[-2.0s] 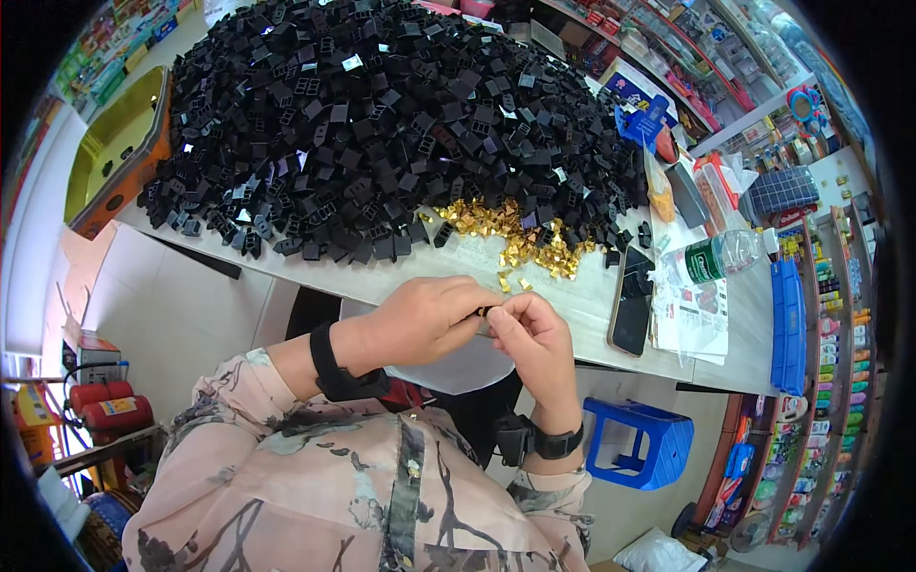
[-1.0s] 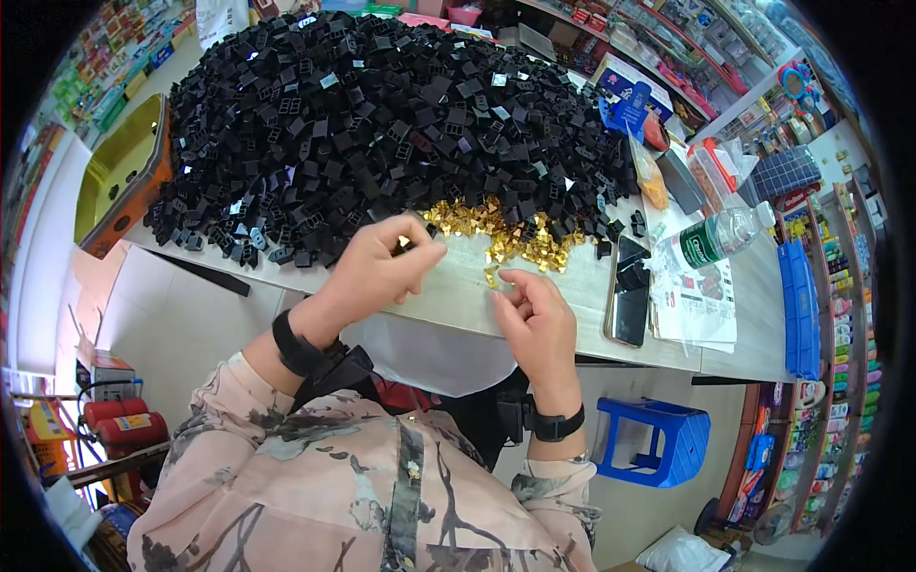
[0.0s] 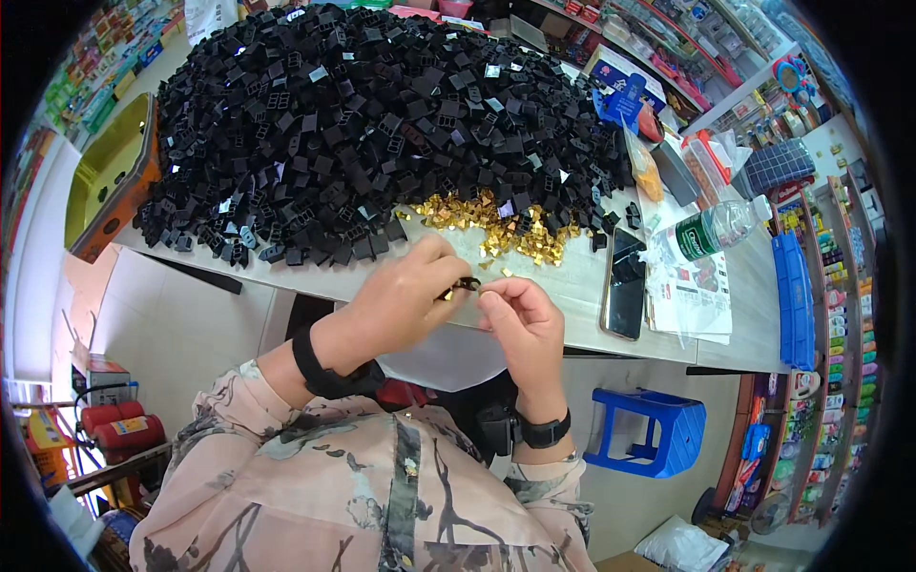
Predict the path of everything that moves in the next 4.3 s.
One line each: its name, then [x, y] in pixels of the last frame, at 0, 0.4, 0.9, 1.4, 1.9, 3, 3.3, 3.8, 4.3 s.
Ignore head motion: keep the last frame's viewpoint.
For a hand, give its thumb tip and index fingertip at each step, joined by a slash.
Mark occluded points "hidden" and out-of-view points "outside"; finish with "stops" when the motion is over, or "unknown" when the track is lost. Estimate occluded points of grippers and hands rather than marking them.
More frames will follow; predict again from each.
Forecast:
black plastic connector housing: [445, 293] [439, 303] [435, 313] [439, 301] [433, 307] [430, 293] stops
black plastic connector housing: [468, 283] [464, 294] [458, 300] [464, 291] [458, 297] [450, 283] stops
small gold metal clip: [479, 290] [479, 290] [478, 291] [477, 291] hidden [455, 292] [455, 294] [454, 298] [448, 289]
small gold metal clip: [507, 272] [507, 272] [507, 272] [507, 272] [507, 272] [474, 275] [462, 284] [473, 288] [470, 286]
left hand: [458, 289]/[461, 273] [458, 305]/[472, 286] [454, 313]/[470, 295] [460, 306]/[473, 285] [450, 311]/[470, 292] [457, 297]/[465, 270] [450, 303]/[465, 267] [455, 309]/[472, 282] [455, 304]/[469, 280]
right hand: [489, 297]/[487, 287] [483, 299]/[483, 299] [478, 301]/[479, 305] [489, 296]/[486, 298] [479, 301]/[476, 304] [479, 285]/[478, 276] [469, 289]/[467, 282] [484, 288]/[479, 286] [487, 289]/[482, 290]

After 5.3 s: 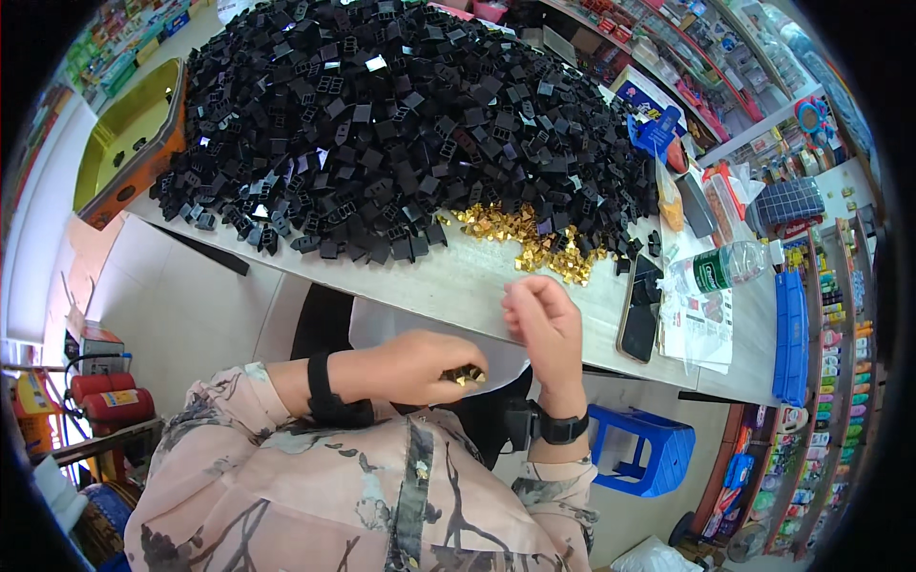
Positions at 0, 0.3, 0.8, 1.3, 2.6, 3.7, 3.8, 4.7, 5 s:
black plastic connector housing: hidden hidden hidden [485, 281] [492, 290] [479, 270] [475, 277] [494, 301] [494, 299]
small gold metal clip: hidden hidden [514, 265] [517, 267] [504, 299] [493, 276] [486, 283] hidden hidden
small gold metal clip: hidden hidden hidden hidden hidden [522, 278] [520, 275] [507, 301] [508, 301]
left hand: [467, 377]/[483, 357] [454, 362]/[475, 340] [437, 273]/[456, 259] [472, 294]/[483, 278] [489, 304]/[501, 287] [488, 295]/[495, 277] [488, 295]/[492, 277] [489, 314]/[506, 293] [490, 314]/[505, 293]
right hand: [512, 294]/[508, 291] [509, 286]/[510, 279] [519, 280]/[525, 270] [519, 279]/[523, 270] [519, 309]/[514, 296] [540, 284]/[545, 286] [535, 281]/[543, 283] [512, 310]/[512, 296] [513, 308]/[514, 293]

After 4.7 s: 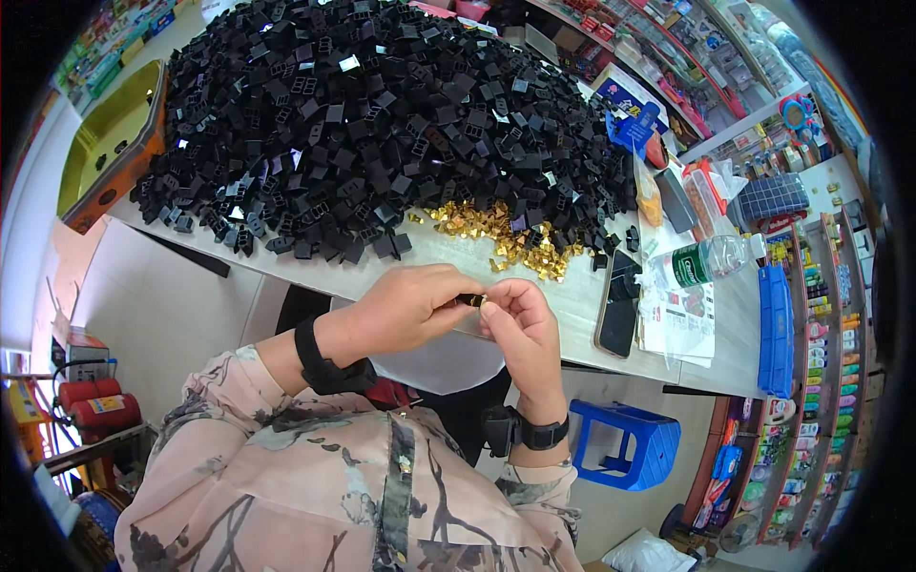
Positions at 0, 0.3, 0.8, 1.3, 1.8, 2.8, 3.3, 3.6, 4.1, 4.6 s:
black plastic connector housing: hidden hidden hidden hidden hidden [466, 298] [464, 306] [435, 275] [442, 282] [455, 294]
small gold metal clip: hidden hidden hidden [493, 300] [492, 299] [482, 300] [461, 285] [453, 279] [445, 288] [447, 293]
small gold metal clip: hidden hidden hidden hidden hidden hidden hidden hidden [494, 264] [469, 295]
left hand: [465, 312]/[481, 291] [465, 312]/[480, 291] [462, 305]/[479, 283] [453, 308]/[467, 290] [411, 282]/[403, 262] [458, 312]/[478, 291] [457, 314]/[481, 297] [445, 301]/[462, 275] [452, 297]/[464, 271] [451, 310]/[469, 288]
right hand: [488, 308]/[488, 295] [489, 306]/[489, 291] [494, 302]/[493, 292] [499, 302]/[497, 296] [499, 307]/[498, 296] [488, 309]/[487, 296] [476, 313]/[477, 309] [495, 274]/[499, 272] [499, 277]/[502, 270] [480, 303]/[481, 288]

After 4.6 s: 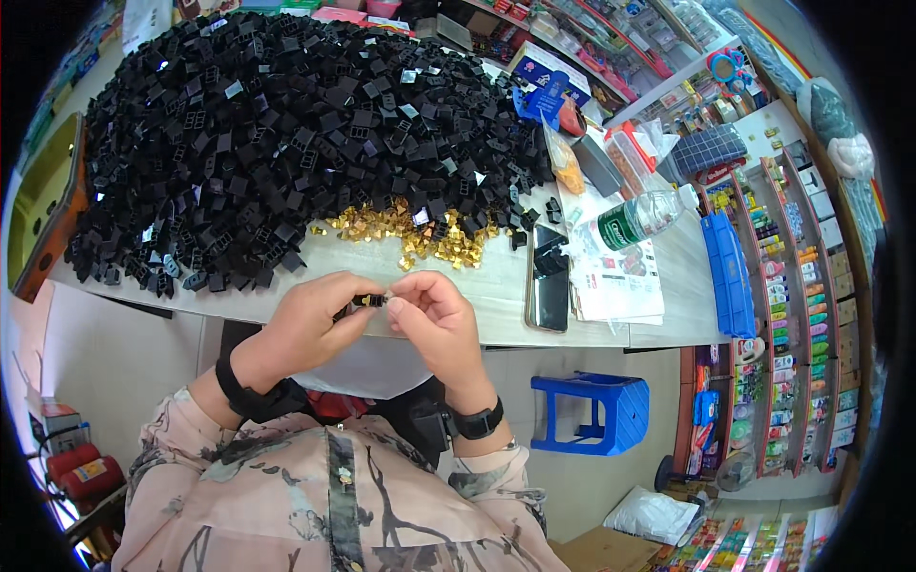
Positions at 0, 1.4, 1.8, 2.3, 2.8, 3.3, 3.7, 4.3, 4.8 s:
black plastic connector housing: hidden [301, 264] [337, 272] [362, 275] [379, 302] [380, 307] [361, 273] [363, 284] [381, 321]
small gold metal clip: hidden hidden [419, 268] [397, 294] [393, 301] [384, 285] [376, 272] [371, 292] hidden
small gold metal clip: hidden hidden hidden hidden hidden hidden [404, 262] [408, 291] [396, 325]
left hand: [365, 316]/[379, 291] [298, 300]/[297, 265] [324, 299]/[335, 263] [349, 289]/[359, 262] [379, 319]/[393, 293] [372, 316]/[391, 297] [373, 295]/[384, 271] [370, 298]/[376, 267] [376, 339]/[390, 312]
right hand: [391, 305]/[390, 289] [419, 275]/[426, 264] [427, 272]/[430, 270] [402, 306]/[403, 292] [402, 307]/[401, 296] [393, 309]/[396, 309] [417, 264]/[426, 264] [417, 298]/[422, 289] [409, 336]/[405, 324]

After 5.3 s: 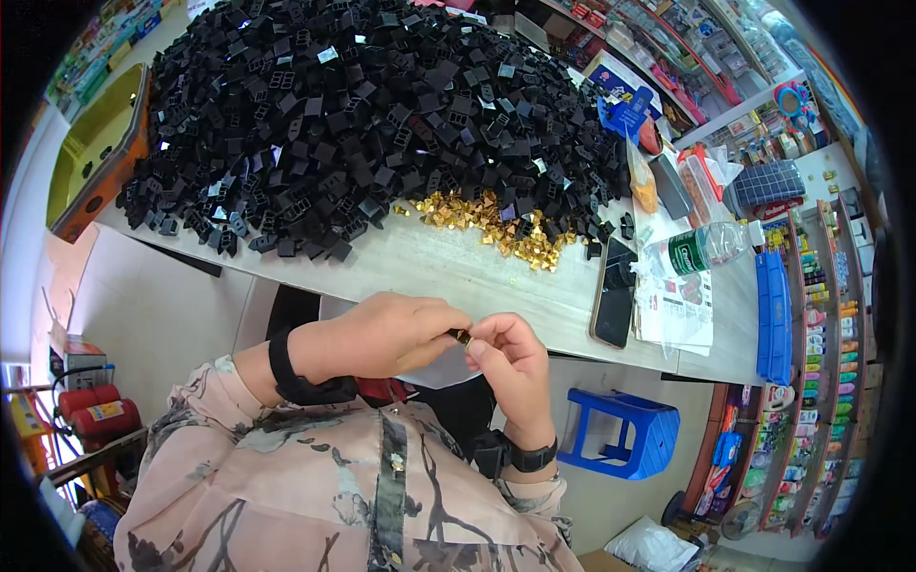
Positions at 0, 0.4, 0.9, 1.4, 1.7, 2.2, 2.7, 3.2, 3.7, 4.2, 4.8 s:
black plastic connector housing: [458, 335] [451, 321] [449, 325] [441, 292] [443, 296] [438, 302] [432, 320] [403, 333] hidden hidden hidden
black plastic connector housing: hidden hidden hidden hidden hidden [594, 249] [594, 249] [586, 247] [575, 252] [476, 299] [472, 283]
small gold metal clip: [465, 337] [461, 325] [459, 327] [456, 295] [456, 300] [452, 306] [444, 322] hidden hidden hidden hidden
left hand: [445, 347]/[466, 328] [448, 341]/[465, 321] [442, 339]/[464, 322] [439, 309]/[460, 290] [437, 311]/[455, 292] [430, 317]/[449, 299] [425, 331]/[444, 318] [404, 357]/[417, 325] [472, 330]/[489, 315] [479, 296]/[489, 277] [473, 298]/[487, 283]
right hand: [472, 346]/[474, 332] [469, 334]/[473, 321] [470, 333]/[469, 333] [473, 305]/[478, 281] [527, 312]/[535, 290] [483, 314]/[495, 284] [547, 291]/[562, 266] [585, 256]/[597, 239] [572, 260]/[584, 254] [476, 316]/[488, 290] [538, 274]/[547, 270]

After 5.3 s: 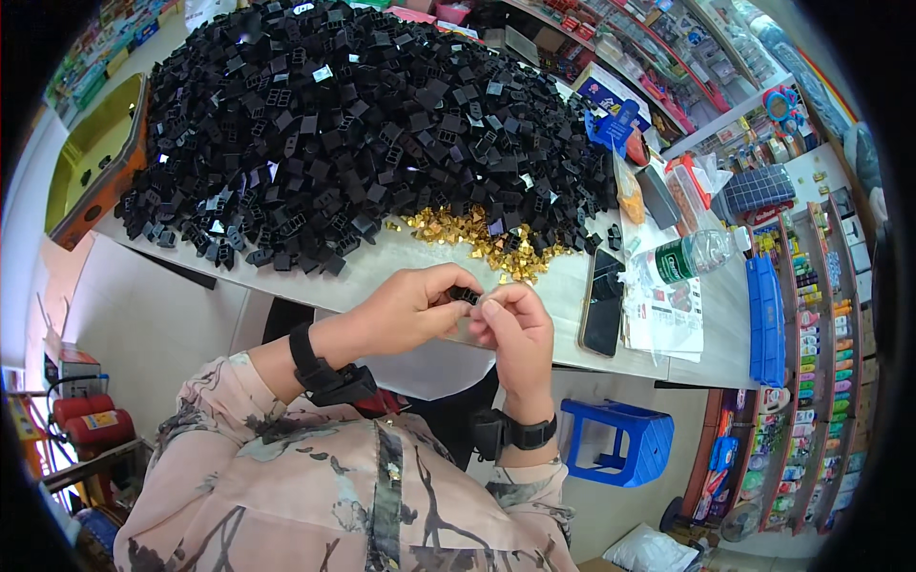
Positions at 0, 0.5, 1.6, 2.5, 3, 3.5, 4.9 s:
black plastic connector housing: [464, 296] [466, 299] [469, 301] [469, 310] [431, 265] [443, 293] [435, 294]
black plastic connector housing: hidden hidden hidden hidden [513, 240] [464, 289] [461, 288]
small gold metal clip: hidden [505, 279] [485, 306] hidden hidden hidden hidden
left hand: [464, 309]/[475, 296] [461, 310]/[481, 295] [464, 317]/[477, 294] [456, 320]/[481, 302] [449, 270]/[460, 261] [471, 297]/[482, 284] [462, 303]/[473, 288]
right hand: [491, 302]/[488, 298] [485, 305]/[481, 309] [498, 307]/[495, 302] [479, 313]/[479, 315] [514, 250]/[531, 245] [471, 308]/[478, 290] [498, 283]/[505, 276]

